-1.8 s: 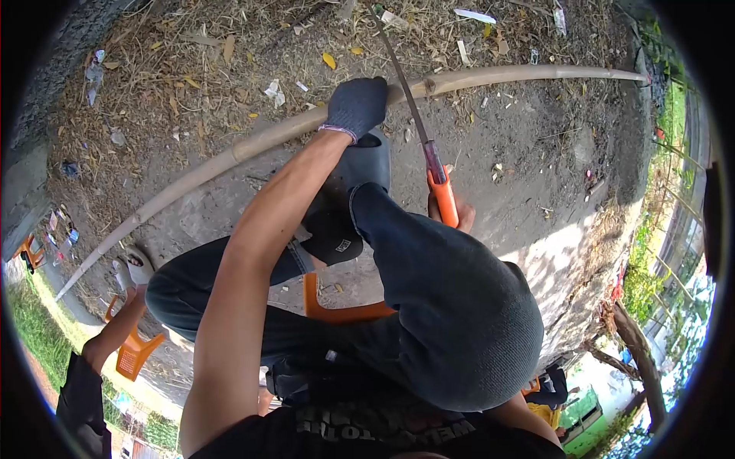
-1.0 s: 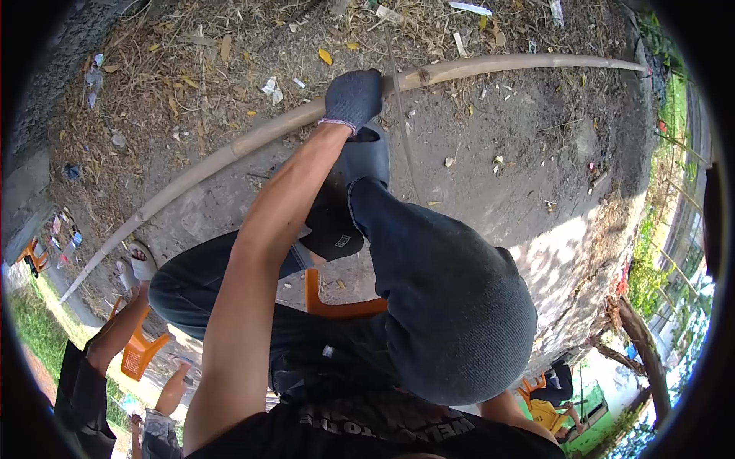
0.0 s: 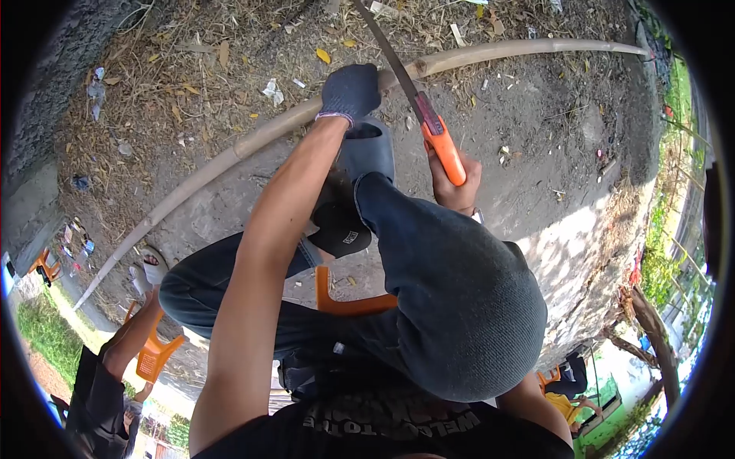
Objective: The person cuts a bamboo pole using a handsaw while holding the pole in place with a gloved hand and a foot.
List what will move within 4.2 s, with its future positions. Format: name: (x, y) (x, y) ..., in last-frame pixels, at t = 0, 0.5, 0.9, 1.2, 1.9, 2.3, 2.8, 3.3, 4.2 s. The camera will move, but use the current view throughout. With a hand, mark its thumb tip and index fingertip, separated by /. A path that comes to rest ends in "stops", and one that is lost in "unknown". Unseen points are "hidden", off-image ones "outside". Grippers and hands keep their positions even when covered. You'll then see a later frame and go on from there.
handsaw with orange handle: (418, 101) (416, 107) (420, 112) (441, 194) (417, 114) (413, 109) (415, 110) (428, 146) (436, 176)
left hand: (374, 89)/(369, 79) (374, 92)/(369, 82) (376, 97)/(372, 87) (377, 102)/(371, 94) (371, 90)/(366, 79) (370, 89)/(365, 78) (374, 91)/(367, 82) (376, 97)/(369, 86) (372, 88)/(363, 78)
right hand: (435, 157)/(440, 166) (434, 166)/(436, 171) (437, 177)/(439, 184) (438, 234)/(441, 241) (434, 177)/(438, 186) (431, 171)/(435, 181) (429, 176)/(433, 180) (437, 203)/(441, 208) (442, 235)/(449, 234)

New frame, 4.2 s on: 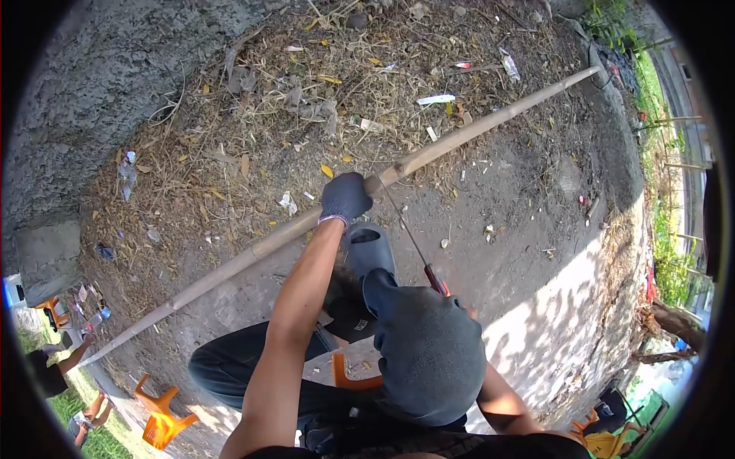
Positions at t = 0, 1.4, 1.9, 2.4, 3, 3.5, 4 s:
handsaw with orange handle: (425, 264) (433, 266) (420, 237) (418, 243) (428, 231) (423, 241) (429, 250)
long bamboo pole: (345, 201) (350, 208) (349, 205) (355, 219) (355, 216) stops
left hand: (368, 199)/(360, 190) (370, 204)/(363, 197) (369, 197)/(361, 189) (374, 215)/(369, 207) (377, 208)/(367, 199) (375, 208)/(367, 200) (376, 216)/(367, 209)
right hand: (435, 310)/(442, 309) (440, 308)/(446, 306) (432, 285)/(436, 290) (434, 295)/(437, 294) (446, 282)/(451, 278) (438, 288)/(443, 288) (446, 300)/(452, 302)

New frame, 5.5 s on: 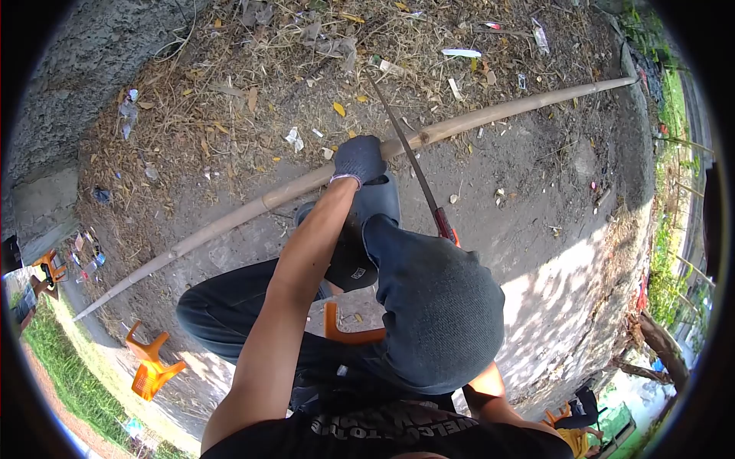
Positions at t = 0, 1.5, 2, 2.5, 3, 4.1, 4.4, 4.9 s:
handsaw with orange handle: (434, 209) (440, 237) (436, 230) (428, 196) (415, 169) (438, 239) (420, 178) (436, 224)
long bamboo pole: (357, 162) (362, 168) (364, 177) (357, 160) (356, 152) (351, 149) (355, 159) (354, 155)
left hand: (378, 159)/(375, 152) (381, 165)/(377, 157) (384, 173)/(379, 164) (376, 155)/(372, 147) stops
right hand: (435, 263)/(442, 269) (446, 282)/(452, 284) (440, 281)/(446, 281) (433, 253)/(439, 251) (425, 230)/(435, 229) (442, 287)/(449, 284) (436, 248)/(445, 247) (442, 270)/(448, 267)

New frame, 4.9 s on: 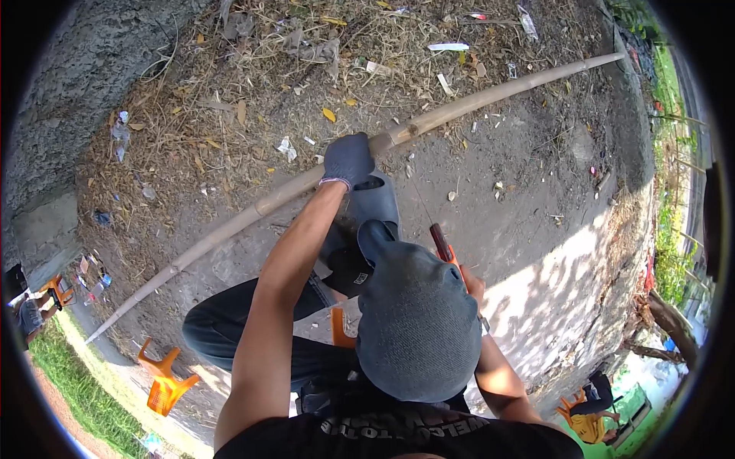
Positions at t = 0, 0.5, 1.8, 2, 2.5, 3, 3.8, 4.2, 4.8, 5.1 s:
handsaw with orange handle: (434, 226) (446, 253) (450, 151) (459, 170) (440, 201) (464, 156) (444, 160) (451, 182) (441, 163) (448, 162)
long bamboo pole: (347, 161) (339, 145) (347, 157) (349, 164) (341, 163) (345, 175) (357, 184) (351, 195) (359, 214) (339, 171)
left hand: (368, 155)/(362, 146) (363, 141)/(356, 133) (370, 153)/(359, 141) (374, 158)/(365, 145) (369, 162)/(362, 153) (375, 183)/(366, 176) (374, 187)/(373, 164) (373, 199)/(373, 183) (391, 216)/(382, 200) (371, 171)/(359, 158)
right hand: (443, 272)/(449, 268) (445, 290)/(451, 283) (475, 223)/(475, 213) (483, 237)/(483, 225) (458, 254)/(462, 254) (440, 209)/(449, 215) (428, 211)/(435, 207) (453, 232)/(459, 235) (425, 222)/(434, 228) (450, 220)/(460, 228)

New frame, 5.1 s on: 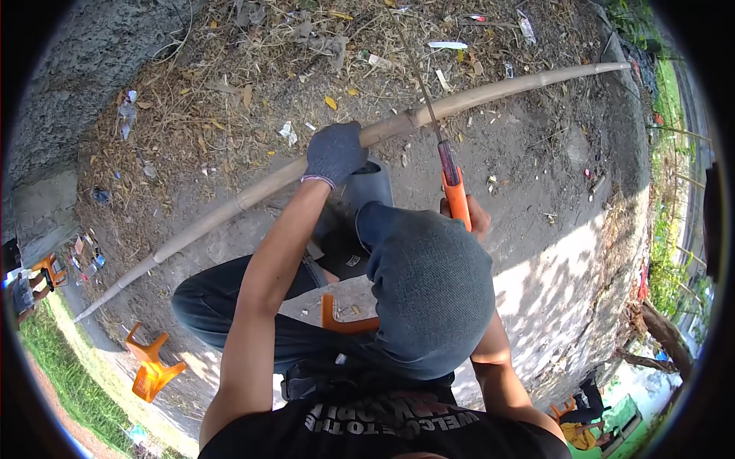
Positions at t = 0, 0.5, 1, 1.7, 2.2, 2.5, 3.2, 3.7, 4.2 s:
handsaw with orange handle: (441, 141) (408, 158) (413, 180) (429, 215) (424, 199) (429, 206) (400, 144) (402, 155) (398, 139)
long bamboo pole: (338, 149) (332, 135) (332, 139) (331, 139) (331, 140) (327, 130) (328, 132) (328, 137) (331, 142)
left hand: (367, 151)/(357, 139) (353, 132)/(347, 124) stops
right hand: (442, 196)/(451, 205) (421, 209)/(425, 208) (425, 240)/(432, 239) (441, 265)/(441, 261) (438, 254)/(439, 249) (437, 259)/(440, 255) (421, 218)/(425, 216) (417, 221)/(423, 218) (417, 206)/(423, 205)

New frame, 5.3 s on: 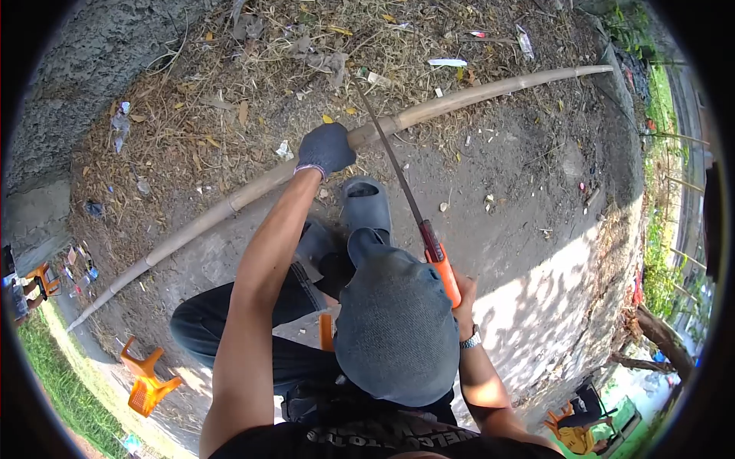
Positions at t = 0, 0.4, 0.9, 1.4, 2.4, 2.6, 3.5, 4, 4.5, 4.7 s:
handsaw with orange handle: (420, 221) (412, 175) (401, 172) (393, 162) (403, 177) (410, 191) (400, 179) (387, 151) (446, 129) (455, 174)
long bamboo pole: (327, 151) (332, 164) (331, 165) (332, 169) (326, 158) (328, 165) (324, 162) (324, 172) stops
left hand: (349, 153)/(343, 146) (355, 161)/(346, 154) (352, 162)/(348, 155) (356, 166)/(349, 156) (349, 161)/(340, 154) (351, 163)/(342, 153) (347, 163)/(337, 153) stops
right hand: (426, 269)/(429, 265) (431, 240)/(432, 235) (420, 233)/(425, 233) (414, 229)/(418, 227) (421, 241)/(423, 238) (426, 254)/(427, 250) (412, 240)/(418, 236) (407, 205)/(413, 202) (488, 215)/(491, 196) (468, 246)/(469, 231)

